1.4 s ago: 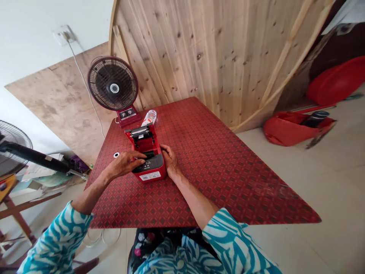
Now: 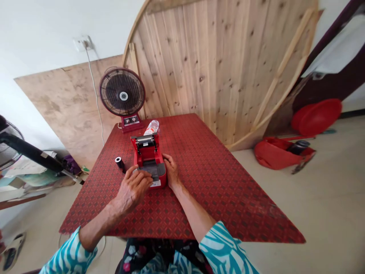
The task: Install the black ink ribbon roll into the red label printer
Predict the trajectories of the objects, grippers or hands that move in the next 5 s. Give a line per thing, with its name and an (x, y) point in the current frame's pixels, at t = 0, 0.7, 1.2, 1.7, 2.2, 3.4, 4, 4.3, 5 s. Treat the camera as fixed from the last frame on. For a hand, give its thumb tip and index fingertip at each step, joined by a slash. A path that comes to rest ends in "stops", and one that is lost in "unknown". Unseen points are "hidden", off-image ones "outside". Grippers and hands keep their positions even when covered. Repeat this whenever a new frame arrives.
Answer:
black ink ribbon roll: (149, 163) (145, 165) (142, 166) hidden hidden (139, 162) (139, 162) (145, 156) (150, 158)
left hand: (150, 181)/(153, 182) (149, 190)/(154, 183) (146, 181)/(152, 180) (146, 185)/(151, 182) (139, 163)/(136, 153) (137, 172)/(136, 158) (136, 170)/(135, 159) (142, 157)/(141, 152) (150, 162)/(151, 159)
right hand: (164, 160)/(161, 155) (165, 150)/(159, 153) (163, 145)/(158, 144) (163, 156)/(161, 159) (161, 157)/(161, 150) unknown

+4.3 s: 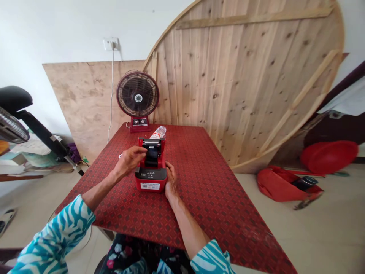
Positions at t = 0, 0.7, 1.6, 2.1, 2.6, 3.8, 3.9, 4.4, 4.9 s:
black ink ribbon roll: (152, 157) (154, 160) (126, 143) (129, 143) (131, 148) stops
left hand: (147, 157)/(146, 153) (152, 164)/(153, 161) (126, 145)/(125, 141) (130, 144)/(129, 142) (131, 150)/(131, 147) (124, 167)/(122, 167) (123, 166)/(121, 166) (117, 158)/(119, 159) (121, 160)/(118, 159)

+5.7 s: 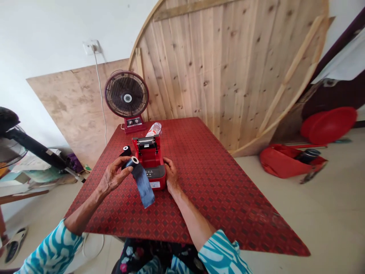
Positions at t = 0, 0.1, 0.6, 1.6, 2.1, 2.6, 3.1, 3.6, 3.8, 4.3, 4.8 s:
black ink ribbon roll: (132, 164) (132, 163) (131, 167) (141, 146) (151, 155) (147, 155) (146, 161) (147, 165) (144, 155) (150, 160) (149, 164)
left hand: (132, 167)/(132, 160) (132, 166)/(133, 159) (131, 170)/(131, 163) (140, 145)/(142, 139) (152, 156)/(154, 155) (149, 159)/(148, 150) (142, 164)/(142, 155) (140, 171)/(139, 162) (141, 158)/(139, 152) (144, 158)/(146, 157) (145, 162)/(148, 162)

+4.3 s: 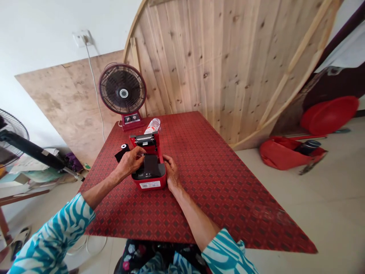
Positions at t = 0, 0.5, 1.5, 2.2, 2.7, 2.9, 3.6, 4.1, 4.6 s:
black ink ribbon roll: (149, 158) (148, 162) (148, 158) (149, 162) (148, 164) stops
left hand: (143, 157)/(145, 155) (144, 160)/(147, 161) (147, 160)/(147, 155) (143, 165)/(145, 166) (145, 175)/(147, 177) (145, 178)/(147, 179) (144, 180)/(149, 180) stops
right hand: (164, 161)/(161, 156) (164, 161)/(161, 156) (165, 160)/(161, 155) (164, 161)/(161, 156) (165, 161)/(161, 156) (165, 161)/(162, 156) (165, 163)/(163, 158) (164, 164)/(163, 158) (169, 152)/(169, 148)

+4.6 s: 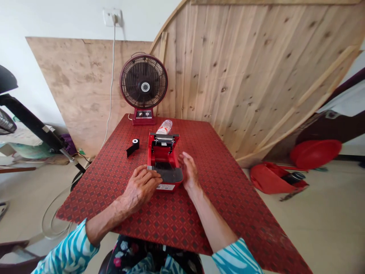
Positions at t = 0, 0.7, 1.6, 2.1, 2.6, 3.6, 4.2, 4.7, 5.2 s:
black ink ribbon roll: (163, 165) hidden hidden hidden (163, 161) (160, 157) (139, 139) (123, 158) (122, 160)
left hand: (157, 182)/(163, 182) (157, 184)/(163, 182) (151, 160)/(150, 153) (149, 169)/(150, 156) (149, 170)/(150, 156) (158, 161)/(161, 158) (139, 142)/(142, 132) (124, 159)/(128, 154) (124, 165)/(123, 155)
right hand: (184, 156)/(183, 152) (179, 156)/(177, 156) (178, 159)/(176, 153) (182, 163)/(177, 157) unknown

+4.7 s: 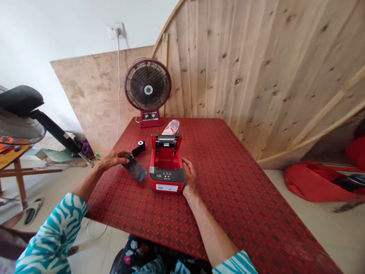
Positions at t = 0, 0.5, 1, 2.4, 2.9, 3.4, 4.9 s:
black ink ribbon roll: (141, 146) (141, 146) (141, 145) (166, 162) (165, 158) (162, 156) (172, 158)
left hand: (128, 161)/(133, 156) (129, 166)/(129, 157) (144, 146)/(141, 138) (155, 162)/(158, 152) (158, 153)/(158, 150) (153, 150)/(153, 153) (174, 164)/(175, 157)

